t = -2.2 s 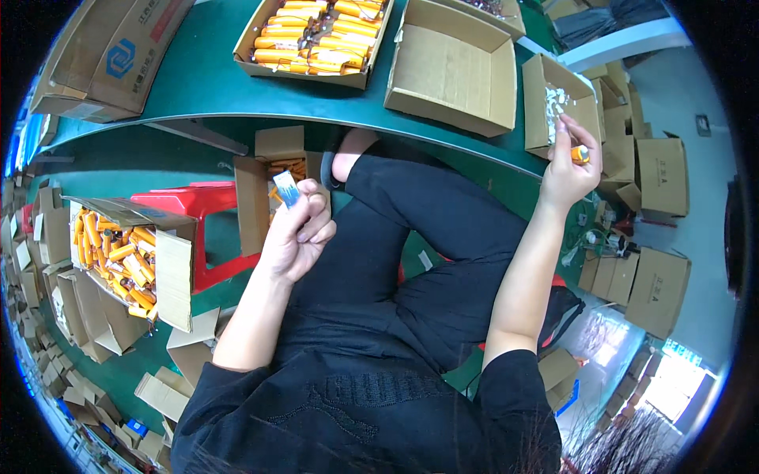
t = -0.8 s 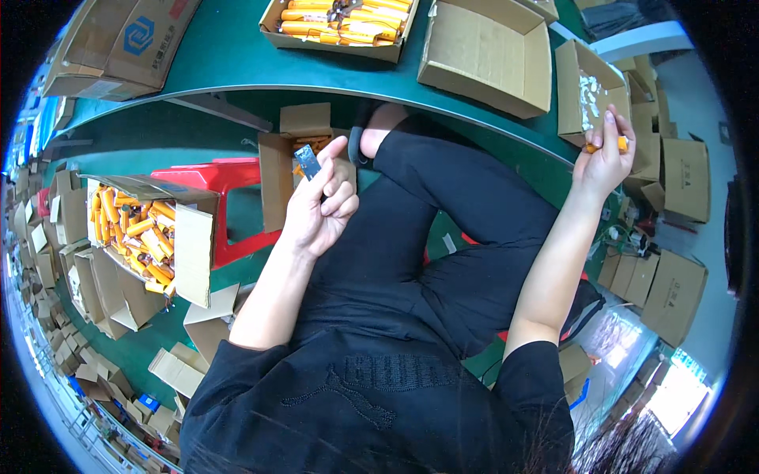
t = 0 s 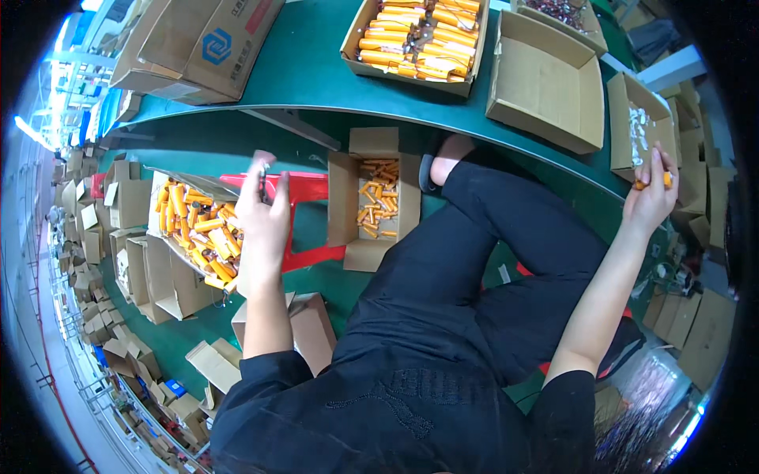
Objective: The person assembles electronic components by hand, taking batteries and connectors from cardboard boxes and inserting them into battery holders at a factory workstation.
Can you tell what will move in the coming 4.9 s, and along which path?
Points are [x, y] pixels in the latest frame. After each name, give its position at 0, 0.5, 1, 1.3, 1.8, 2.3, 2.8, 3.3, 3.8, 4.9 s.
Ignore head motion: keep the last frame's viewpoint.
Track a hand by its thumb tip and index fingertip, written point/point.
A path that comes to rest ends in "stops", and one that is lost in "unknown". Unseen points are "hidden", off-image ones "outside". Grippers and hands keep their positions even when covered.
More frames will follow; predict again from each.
small black circuit board: [262, 184] [430, 215] [446, 213] [435, 194] [440, 219] [434, 206] [445, 228] [424, 206] [430, 221] [434, 231]
orange battery with wire lead: [655, 181] [509, 201] [499, 201] [490, 220] [491, 219] [474, 214] [481, 217] [489, 220] [498, 224] [497, 247]
left hand: [280, 177]/[270, 166] [467, 229]/[460, 217] [471, 217]/[469, 208] [453, 203]/[460, 205] [465, 231]/[465, 215] [461, 215]/[463, 201] [459, 223]/[458, 217] [461, 216]/[461, 213] [414, 200]/[457, 204] [426, 207]/[460, 214]
right hand: [657, 156]/[660, 149] [528, 170]/[505, 169] [512, 176]/[491, 181] [478, 189]/[472, 198] [490, 180]/[482, 185] [478, 200]/[462, 191] [460, 225]/[441, 215] [466, 222]/[460, 213] [476, 225]/[471, 225] [488, 221]/[476, 220]

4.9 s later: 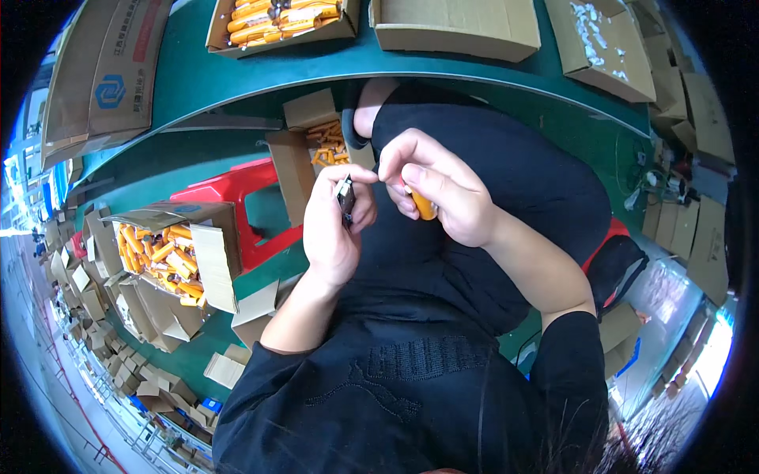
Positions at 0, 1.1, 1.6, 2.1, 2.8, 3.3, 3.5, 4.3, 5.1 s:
small black circuit board: [345, 200] [409, 246] [417, 242] [417, 248] [418, 255] [382, 200] [359, 176] [364, 174] [366, 187]
orange battery with wire lead: [421, 203] hidden hidden hidden hidden [432, 189] [405, 189] [402, 184] [415, 175]
left hand: [328, 177]/[372, 172] [386, 201]/[425, 252] [395, 208]/[435, 242] unknown
right hand: [400, 174]/[386, 176] [421, 232]/[436, 236] [421, 242]/[436, 236] [420, 239]/[434, 235] [418, 249]/[428, 252] [397, 212]/[401, 189] [386, 204]/[386, 183] [393, 183]/[385, 176] [387, 186]/[383, 181]

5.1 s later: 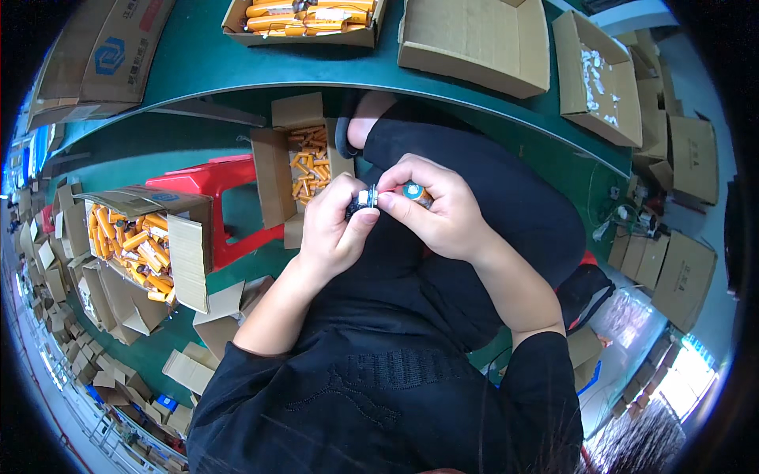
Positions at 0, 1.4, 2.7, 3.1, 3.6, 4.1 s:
small black circuit board: [364, 199] [314, 164] [276, 80] hidden hidden hidden
left hand: [380, 208]/[369, 204] [305, 166]/[333, 187] [297, 74]/[289, 68] [337, 22]/[340, 10] [335, 9]/[331, 4] outside
right hand: [389, 201]/[385, 196] [415, 163]/[402, 150] [375, 156]/[377, 162] [404, 195]/[402, 190] [434, 246]/[432, 238] [444, 229]/[441, 221]

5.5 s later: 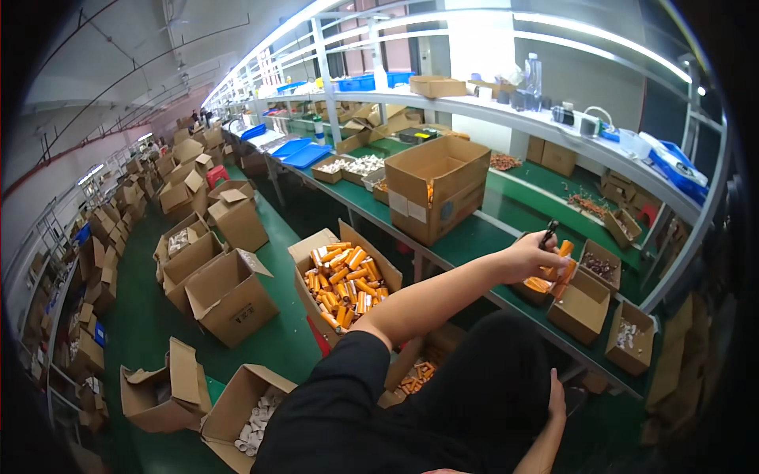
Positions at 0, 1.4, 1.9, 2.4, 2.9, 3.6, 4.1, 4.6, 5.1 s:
small black circuit board: [548, 235] [601, 317] [581, 358] [584, 341] [591, 338] hidden hidden hidden [612, 332]
orange battery with white tape: [566, 278] [599, 355] [610, 378] [597, 374] [599, 372] [598, 380] [600, 382] [606, 373] [613, 376]
orange battery with white tape: [561, 255] [601, 340] [575, 365] [575, 354] [590, 333] stops
small cardboard box of red and black wires: [600, 264] [600, 264] [600, 264] [600, 264] [600, 264] [575, 252] [513, 204] [496, 216] [503, 220]
left hand: [566, 266]/[550, 250] [600, 346]/[599, 325] [570, 364]/[575, 355] [573, 353]/[576, 345] [587, 340]/[588, 331] [556, 235]/[549, 229] [498, 190]/[490, 185] [491, 214]/[486, 209] [612, 359]/[609, 341]
right hand: [557, 370]/[546, 381] [592, 358]/[604, 351] [618, 373]/[618, 369] [607, 368]/[606, 364] [612, 372]/[609, 362] [609, 379]/[607, 373] [611, 378]/[610, 372] [614, 374]/[617, 365] [608, 374]/[624, 373]

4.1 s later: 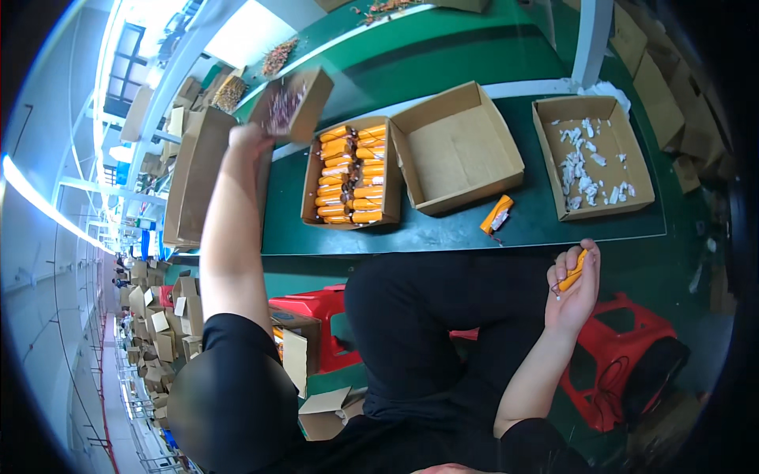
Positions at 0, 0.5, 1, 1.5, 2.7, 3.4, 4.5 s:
small black circuit board: hidden hidden [524, 260] [527, 262] [527, 264] [528, 254] [543, 262]
orange battery with white tape: [574, 270] [575, 262] [579, 310] [556, 288] [558, 278] [552, 282] [550, 295]
small cardboard box of red and black wires: [288, 107] [274, 152] [281, 150] stops
left hand: [255, 121]/[247, 124] [260, 165]/[253, 165] [553, 313]/[528, 279] [541, 294]/[533, 275] [539, 282]/[541, 270] [541, 278]/[523, 268] [532, 309]/[525, 284]
right hand: [592, 255]/[585, 240] [591, 262]/[591, 230] [566, 314]/[604, 287] [537, 290]/[563, 275] [545, 284]/[564, 269] [538, 293]/[564, 273] [542, 306]/[552, 287]

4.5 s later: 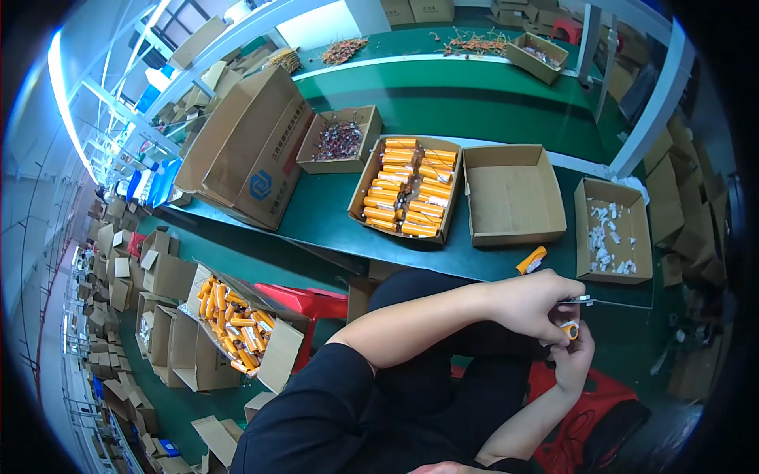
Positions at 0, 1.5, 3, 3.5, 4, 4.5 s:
small black circuit board: [576, 301] [560, 271] [560, 274] [562, 286] [564, 286] [545, 220]
orange battery with white tape: [568, 332] [568, 316] [567, 323] [581, 325] [568, 323] [566, 330]
scrap of white tape: hidden hidden hidden [584, 315] [572, 308] [578, 245]
left hand: [560, 338]/[560, 316] [571, 316]/[555, 292] [568, 309]/[559, 292] [572, 321]/[564, 302] [562, 312]/[565, 296] [562, 248]/[546, 238]
right hand: [553, 343]/[564, 329] [546, 329]/[576, 307] [555, 328]/[576, 318] [570, 330]/[595, 315] [559, 326]/[581, 314] [558, 335]/[582, 318]

